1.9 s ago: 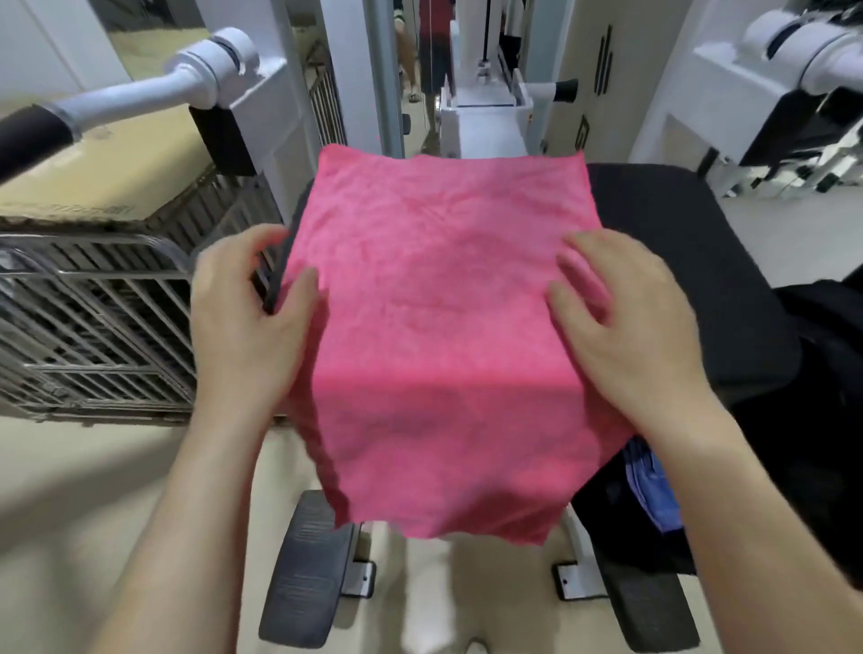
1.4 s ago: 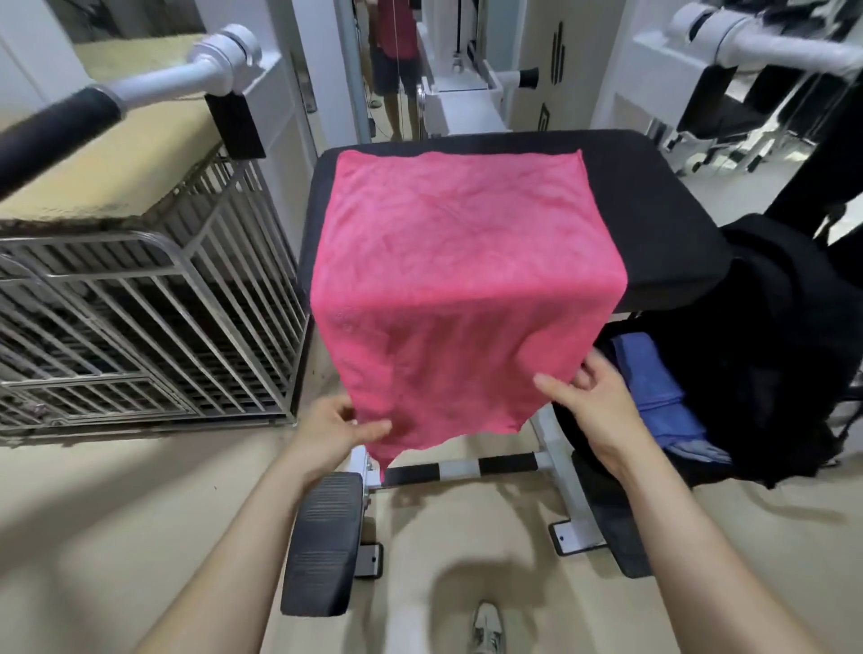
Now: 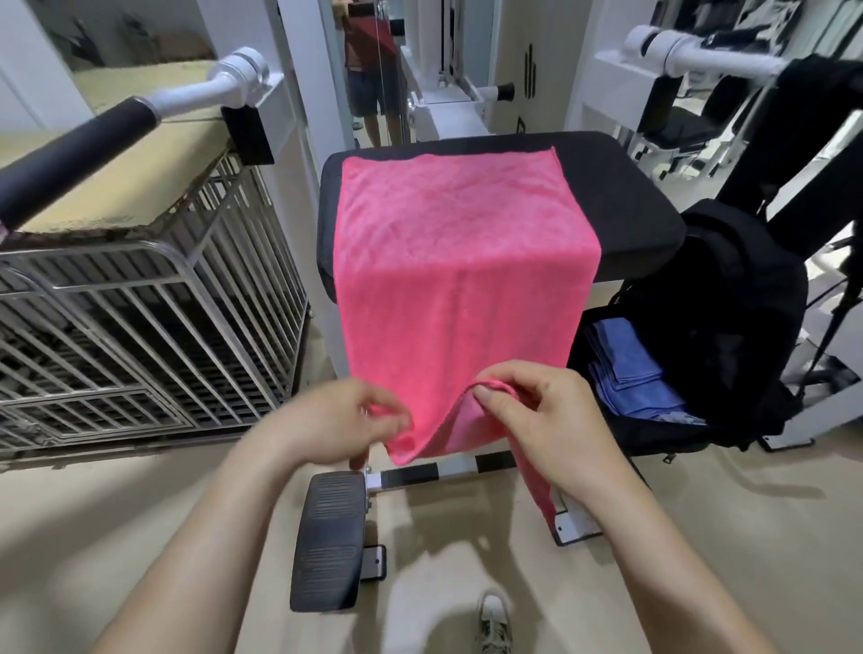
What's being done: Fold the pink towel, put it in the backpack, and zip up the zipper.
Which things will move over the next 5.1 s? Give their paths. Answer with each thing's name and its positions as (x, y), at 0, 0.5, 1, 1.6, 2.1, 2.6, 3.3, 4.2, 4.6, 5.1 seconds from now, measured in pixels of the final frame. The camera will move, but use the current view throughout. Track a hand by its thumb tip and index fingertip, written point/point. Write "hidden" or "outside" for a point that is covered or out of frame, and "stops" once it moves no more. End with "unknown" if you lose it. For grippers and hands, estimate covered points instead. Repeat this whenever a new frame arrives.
pink towel: (462, 290) (467, 262) (481, 251) (519, 321) (511, 407) (540, 343) (537, 250) (482, 202) (484, 180) (476, 175)
left hand: (409, 424)/(413, 434) (366, 178)/(374, 178) (461, 216)/(468, 163) (494, 261)/(500, 254) (515, 275)/(537, 254) (451, 404)/(459, 379) (422, 241)/(385, 263) (391, 149)/(377, 136) (422, 291)/(429, 232) (382, 250)/(406, 227)
right hand: (478, 390)/(466, 392) (495, 252)/(483, 249) (508, 229)/(499, 222) (494, 270)/(501, 260) (525, 264)/(549, 245) (638, 227)/(620, 218) (624, 116)/(617, 120) (519, 128)/(522, 100) (511, 267)/(496, 237) (444, 263)/(438, 235)

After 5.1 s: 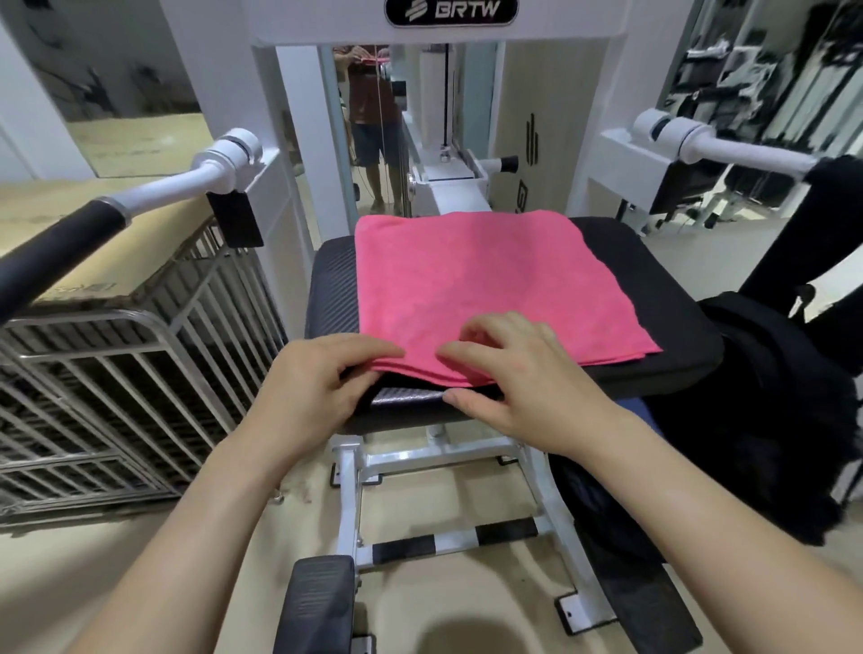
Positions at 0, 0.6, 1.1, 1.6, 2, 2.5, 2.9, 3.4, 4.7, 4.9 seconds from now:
pink towel: (485, 286) (444, 313) (429, 282) (436, 285) (441, 273) (469, 288) (555, 401) (681, 559) (693, 465) (714, 465)
left hand: (377, 372)/(405, 348) (316, 298)/(324, 311) (325, 226)/(315, 245) (341, 254)/(312, 246) (343, 232)/(326, 226) (457, 213)/(467, 197) (589, 301)/(537, 255) (652, 541)/(649, 478) (596, 462)/(599, 420) (598, 485)/(580, 453)
right hand: (449, 393)/(442, 353) (591, 323)/(572, 312) (527, 213)/(534, 221) (518, 234)/(536, 234) (507, 210)/(510, 221) (456, 232)/(449, 235) (565, 362)/(519, 311) (707, 545)/(687, 526) (706, 491)/(704, 485) (781, 458)/(822, 444)

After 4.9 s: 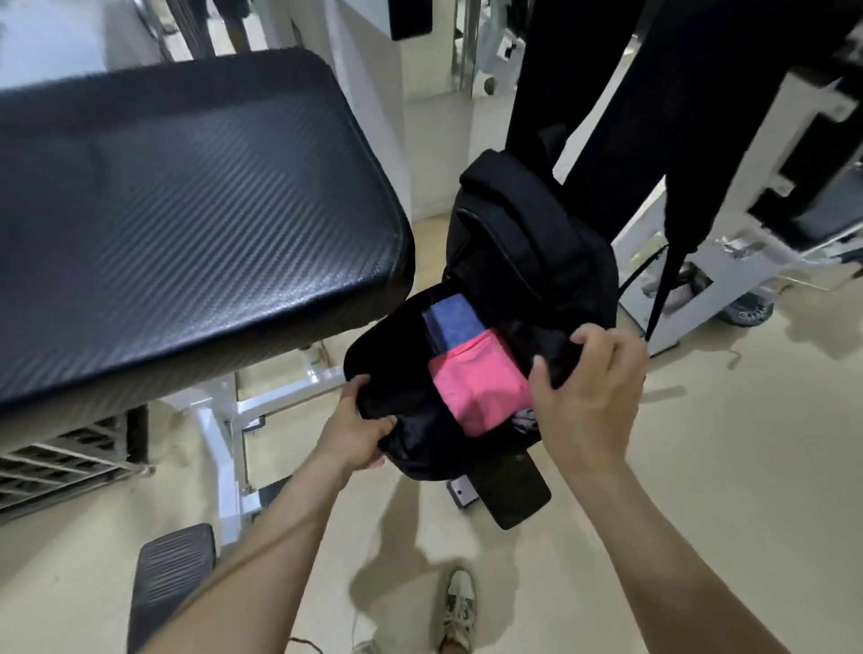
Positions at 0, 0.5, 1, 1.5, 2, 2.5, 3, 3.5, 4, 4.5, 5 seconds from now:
black Adidas backpack: (506, 324) (514, 332) (575, 403) (728, 456) outside outside outside outside hidden hidden outside
left hand: (390, 419)/(375, 384) (476, 359)/(515, 335) (567, 315)/(582, 306) (545, 319)/(597, 311) (680, 494)/(727, 502) (499, 653)/(475, 625) outside unknown
right hand: (549, 359)/(583, 338) (579, 288)/(574, 209) (572, 356)/(596, 205) (764, 354)/(766, 267) outside outside outside (856, 567)/outside outside outside outside

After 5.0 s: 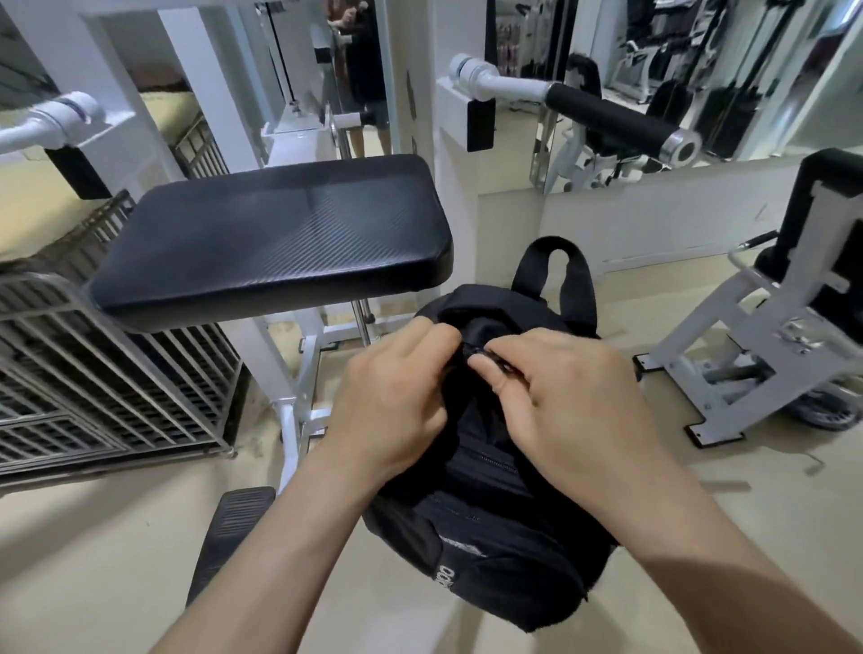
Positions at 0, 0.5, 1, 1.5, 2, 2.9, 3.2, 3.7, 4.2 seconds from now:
black Adidas backpack: (485, 458) (478, 443) (600, 496) outside (808, 323) (855, 296) (776, 178) (380, 156) (308, 183)
left hand: (430, 370)/(450, 345) (483, 329)/(505, 302) (620, 373)/(659, 357) (823, 341)/outside (702, 268)/(702, 217) (846, 94)/(819, 59) outside unknown
right hand: (478, 349)/(496, 371) (618, 363)/(615, 382) (728, 534)/(716, 539) outside (818, 273)/(826, 282) (850, 318)/(764, 282) (769, 327)/(638, 327) (530, 171)/(509, 196) (366, 18)/(399, 53)

